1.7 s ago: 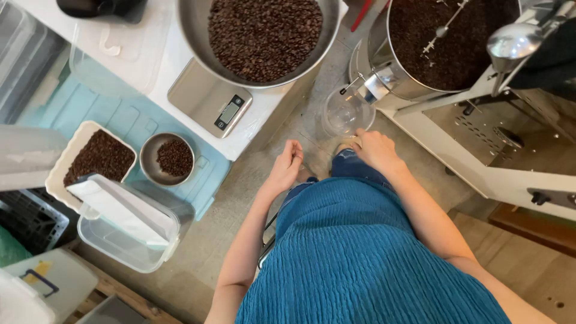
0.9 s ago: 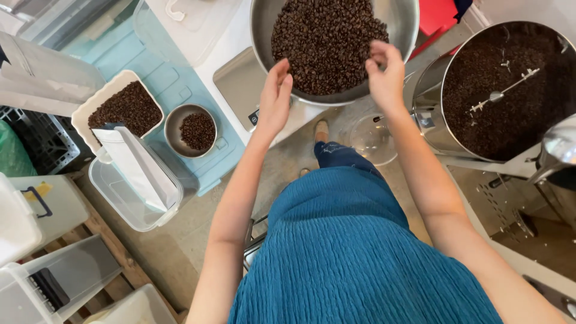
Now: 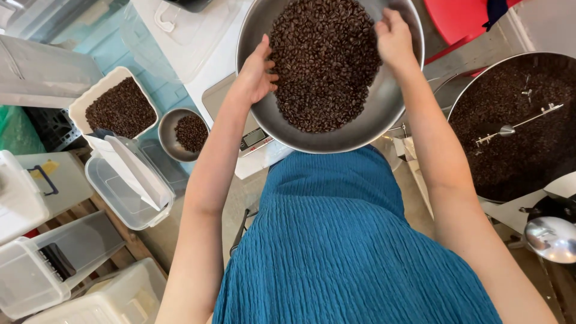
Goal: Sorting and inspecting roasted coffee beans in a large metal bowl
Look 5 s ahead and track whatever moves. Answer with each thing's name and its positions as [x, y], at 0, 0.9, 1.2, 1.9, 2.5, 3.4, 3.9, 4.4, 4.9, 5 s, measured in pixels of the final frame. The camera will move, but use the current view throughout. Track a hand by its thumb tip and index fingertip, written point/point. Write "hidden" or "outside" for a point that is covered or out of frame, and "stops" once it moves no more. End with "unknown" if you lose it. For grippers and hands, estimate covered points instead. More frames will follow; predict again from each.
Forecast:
left hand: [265, 37]/[269, 50] [279, 97]/[284, 92] [275, 94]/[281, 89] [274, 94]/[281, 89] [269, 92]/[275, 82] [268, 90]/[275, 82] [268, 90]/[275, 82] [278, 83]/[293, 77] [262, 83]/[277, 78] [259, 85]/[269, 75]
right hand: [378, 21]/[383, 7] [323, 67]/[339, 41] [290, 101]/[287, 77] [370, 88]/[358, 72] [360, 64]/[344, 55] [343, 111]/[336, 104] [342, 106]/[342, 107] [309, 97]/[309, 99] [320, 67]/[317, 67] [327, 65]/[322, 63]

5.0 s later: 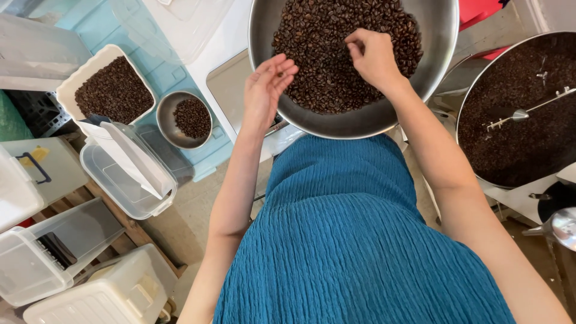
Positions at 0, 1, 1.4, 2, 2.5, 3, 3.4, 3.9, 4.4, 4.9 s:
pile of roasted coffee beans: [342, 50] [342, 47] [344, 39] [322, 43] [322, 43] [337, 41] [346, 37] [342, 44] [344, 49] [344, 53]
left hand: [275, 68]/[286, 57] [261, 70]/[264, 55] [266, 72]/[268, 58] [241, 85]/[243, 71] [140, 128]/[146, 127] [252, 37]/[262, 23] [339, 11]/[333, 25] outside/[302, 3] outside/[312, 5] [322, 4]/[317, 8]
right hand: [349, 44]/[343, 42] [334, 84]/[328, 79] [327, 73]/[330, 77] [312, 58]/[304, 57] [330, 60]/[329, 65] [402, 30]/[411, 18] [346, 34]/[335, 37] outside/[384, 3] [359, 11]/[353, 21] [343, 29]/[347, 25]

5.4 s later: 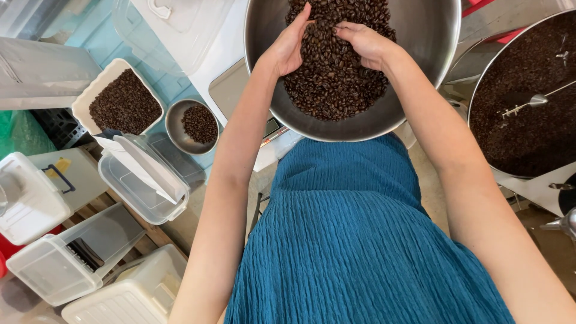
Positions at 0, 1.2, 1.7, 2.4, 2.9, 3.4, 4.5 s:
pile of roasted coffee beans: [336, 54] [336, 45] [337, 35] [330, 49] [332, 56] [330, 58] [335, 49]
left hand: [309, 7]/[314, 14] [312, 10]/[321, 22] [310, 58]/[325, 52] [276, 62]/[288, 58] [258, 63]/[268, 56] [254, 63]/[265, 57] [261, 67]/[272, 59]
right hand: [335, 31]/[333, 23] [330, 71]/[328, 67] [319, 76]/[318, 76] [325, 32]/[323, 28] [368, 28]/[368, 32] [353, 45]/[359, 38] [346, 79]/[331, 70]

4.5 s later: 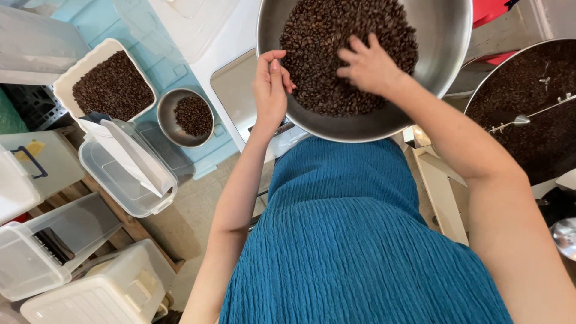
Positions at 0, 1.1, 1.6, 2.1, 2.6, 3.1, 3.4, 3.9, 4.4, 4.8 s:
left hand: [275, 62]/[286, 55] [278, 78]/[285, 69] [278, 78]/[284, 68] [278, 77]/[285, 68] [275, 78]/[280, 65] [271, 73]/[277, 61] [264, 72]/[272, 60] [289, 79]/[307, 72] [225, 85]/[231, 84] [163, 133]/[165, 124]
right hand: [352, 83]/[338, 74] [316, 28]/[316, 18] [327, 14]/[329, 17] [305, 24]/[301, 16] [318, 12]/[320, 19] [314, 57]/[310, 53] [321, 46]/[319, 51] [298, 104]/[285, 104] [318, 94]/[311, 90] [323, 97]/[315, 96]

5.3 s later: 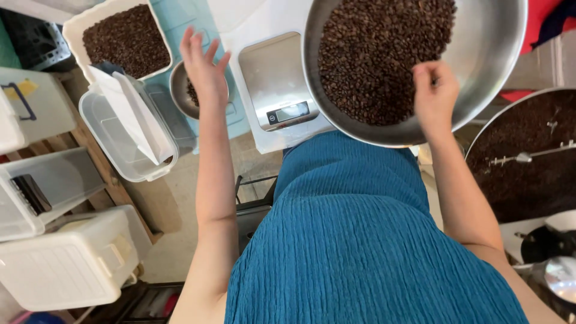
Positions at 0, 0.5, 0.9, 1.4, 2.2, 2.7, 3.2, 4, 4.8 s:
large metal bowl: [415, 47] [415, 47] [415, 47] [415, 47] [400, 48] [405, 49] stops
pile of roasted coffee beans: [383, 52] [387, 60] [390, 56] [391, 52] [385, 54] [390, 50] [387, 45] [393, 44] [393, 44]
left hand: [194, 40]/[193, 32] [376, 31]/[348, 28] outside outside/[409, 1] [345, 65]/[344, 57] [348, 45]/[327, 28] [339, 44]/[329, 27] [326, 43]/[344, 44] [326, 45]/[343, 45]
right hand: [421, 66]/[417, 68] [418, 69]/[398, 74] [452, 7]/[436, 14] [425, 4]/[397, 11] [489, 38]/[489, 33] [482, 57]/[483, 38] [393, 42]/[396, 34] [389, 28]/[380, 23] [356, 46]/[359, 46]

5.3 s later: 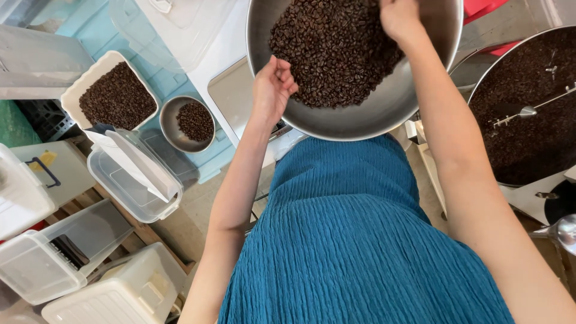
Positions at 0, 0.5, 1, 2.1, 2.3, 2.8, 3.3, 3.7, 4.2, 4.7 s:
pile of roasted coffee beans: [335, 49] [331, 56] [325, 59] [334, 56] stops
left hand: [274, 57]/[287, 66] [246, 53]/[261, 65] [232, 63]/[245, 73] [256, 72]/[250, 75] [255, 71]/[250, 76] [255, 71]/[250, 76] [246, 76]/[257, 77] [255, 84]/[267, 84] [245, 87]/[261, 82] [251, 85]/[259, 88]
right hand: outside/[374, 0] [356, 21]/[352, 19] [326, 42]/[339, 33] [368, 49]/[360, 38] [373, 41]/[369, 26] [315, 72]/[311, 62] [301, 62]/[305, 62] [288, 58]/[279, 55] [283, 59]/[287, 57] [284, 63]/[277, 62]

